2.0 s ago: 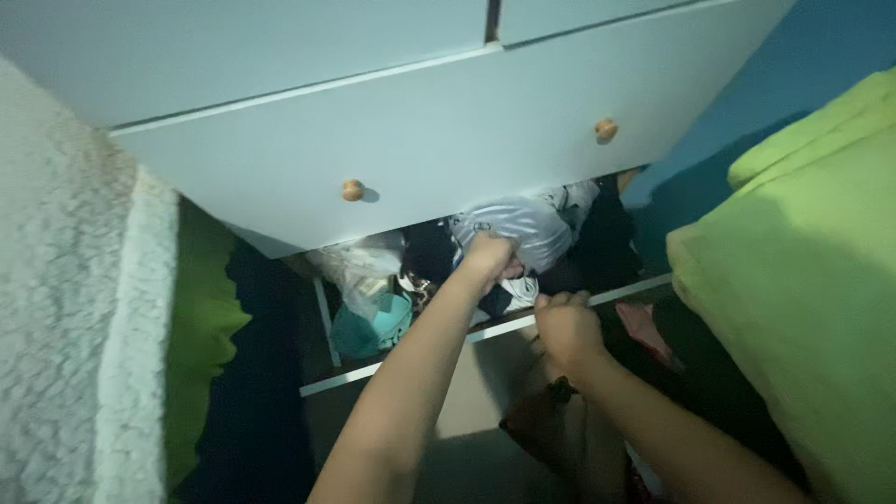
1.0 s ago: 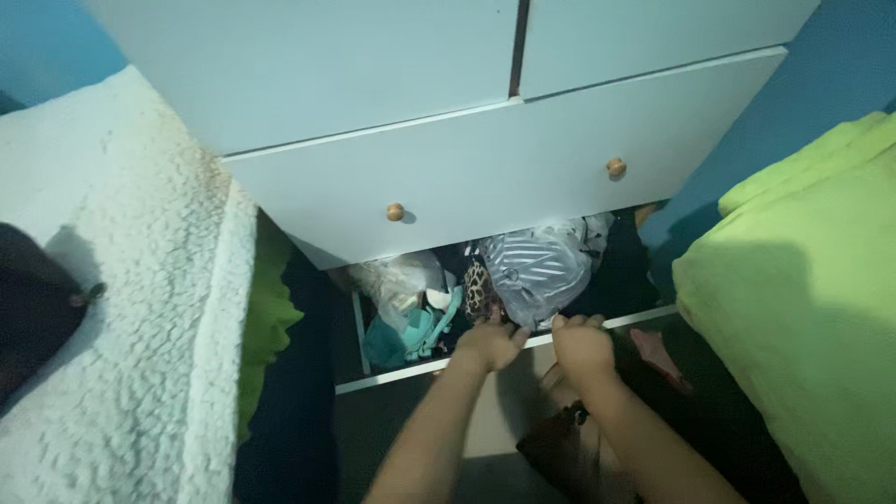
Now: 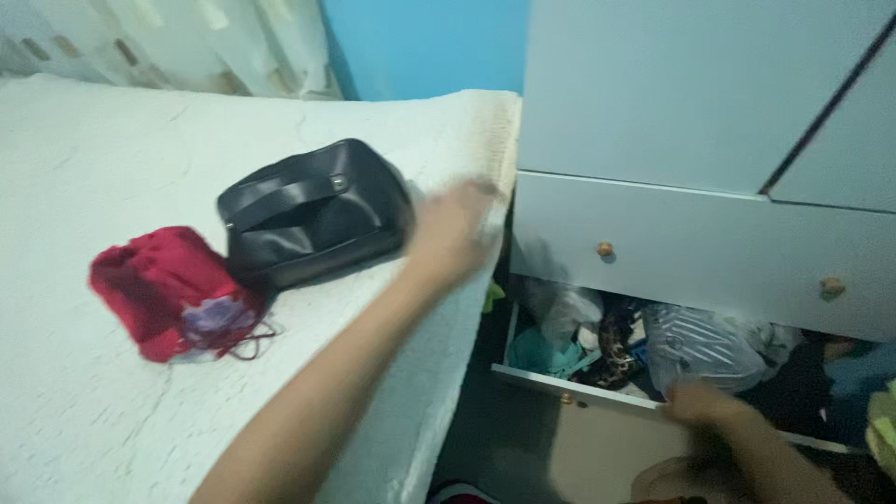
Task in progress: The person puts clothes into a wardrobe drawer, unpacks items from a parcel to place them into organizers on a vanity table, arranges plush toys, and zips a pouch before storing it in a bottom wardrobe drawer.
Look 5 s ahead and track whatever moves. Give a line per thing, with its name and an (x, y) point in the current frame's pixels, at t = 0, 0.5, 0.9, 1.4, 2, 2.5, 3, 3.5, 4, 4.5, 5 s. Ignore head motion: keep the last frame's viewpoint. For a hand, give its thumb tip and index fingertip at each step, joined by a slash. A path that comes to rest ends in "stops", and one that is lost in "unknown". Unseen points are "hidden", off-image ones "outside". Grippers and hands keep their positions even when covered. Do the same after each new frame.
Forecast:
white lower wardrobe drawer: (658, 399) (648, 396) (648, 396) (648, 396) (648, 396) (660, 383) (669, 356) (672, 358) (674, 354) (663, 361) (664, 355)
black leather pouch: (316, 214) (354, 206) (607, 319) (572, 354) (594, 351) (590, 337) (609, 309) (628, 311) (623, 304) (630, 307) (639, 298)
left hand: (493, 231)/(497, 195) (392, 154)/(364, 165) (646, 291)/(616, 284) (551, 382)/(551, 341) (552, 429)/(588, 375) (574, 387)/(600, 341) (587, 377)/(605, 315) (584, 362)/(604, 311) (582, 369)/(600, 309) (581, 366)/(590, 316) (573, 356)/(587, 331)
right hand: (663, 417)/(677, 409) (597, 277)/(608, 229) (664, 362)/(696, 306) (618, 380)/(630, 332) (634, 379)/(657, 339) (677, 427)/(676, 352) (690, 371)/(680, 324) (687, 379)/(677, 323) (652, 364)/(644, 309) (705, 375)/(742, 382) (702, 363)/(715, 380)

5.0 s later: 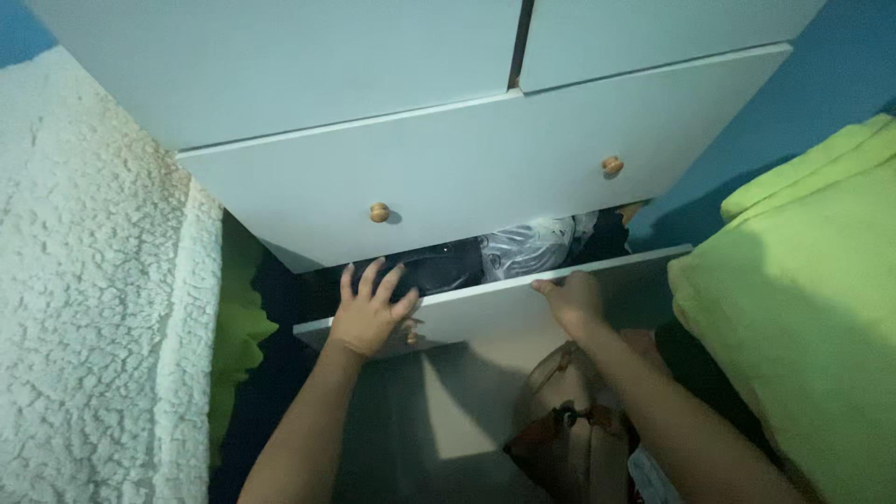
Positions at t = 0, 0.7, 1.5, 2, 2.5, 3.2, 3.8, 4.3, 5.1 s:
white lower wardrobe drawer: (490, 301) (485, 292) (478, 290) (480, 295) (484, 293) (481, 278) (490, 287) stops
white upper wardrobe drawer: (497, 171) (497, 171) (497, 171) (497, 171) (497, 171) (497, 171) (497, 171) (496, 169) (493, 190)
left hand: (406, 333)/(414, 298) (462, 279)/(462, 268) (372, 295)/(364, 299) (367, 292)/(369, 299) (363, 293)/(372, 298) (353, 269)/(366, 276) (383, 115)/(302, 43) (397, 108)/(337, 50) (385, 238)/(385, 233)
right hand: (534, 286)/(549, 297) (523, 268)/(547, 269) (521, 265)/(546, 270) (523, 260)/(530, 242) (539, 270)/(542, 269) (536, 241)/(537, 235) (558, 104)/(617, 44) (587, 158)/(598, 135) (604, 206)/(609, 203)

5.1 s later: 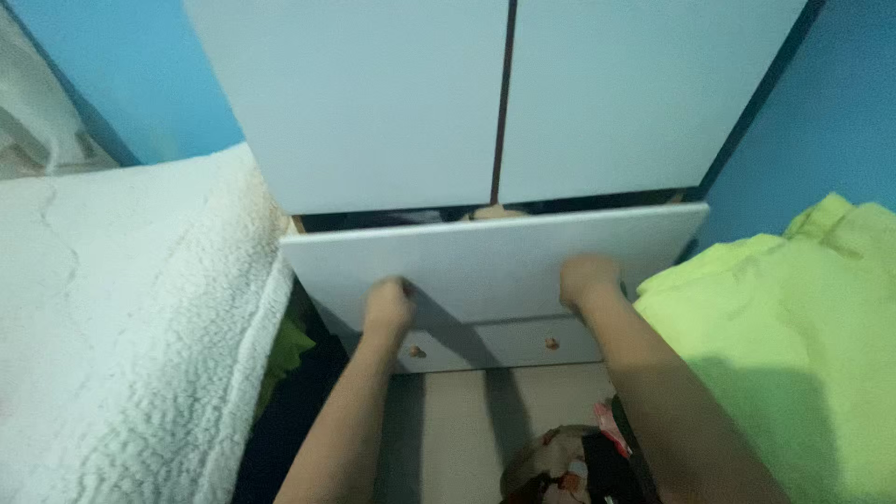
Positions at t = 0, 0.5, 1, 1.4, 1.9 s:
white upper wardrobe drawer: (493, 270) (473, 327) (476, 344) (444, 300) (444, 300)
red drawstring bag: hidden outside outside outside (391, 316)
left hand: (406, 297)/(407, 294) (406, 365)/(405, 348) (276, 367)/(283, 352) outside (319, 268)/(327, 248)
right hand: (580, 293)/(586, 291) (591, 375)/(599, 367) (453, 377)/(470, 374) (353, 315)/(366, 323) (566, 238)/(559, 288)

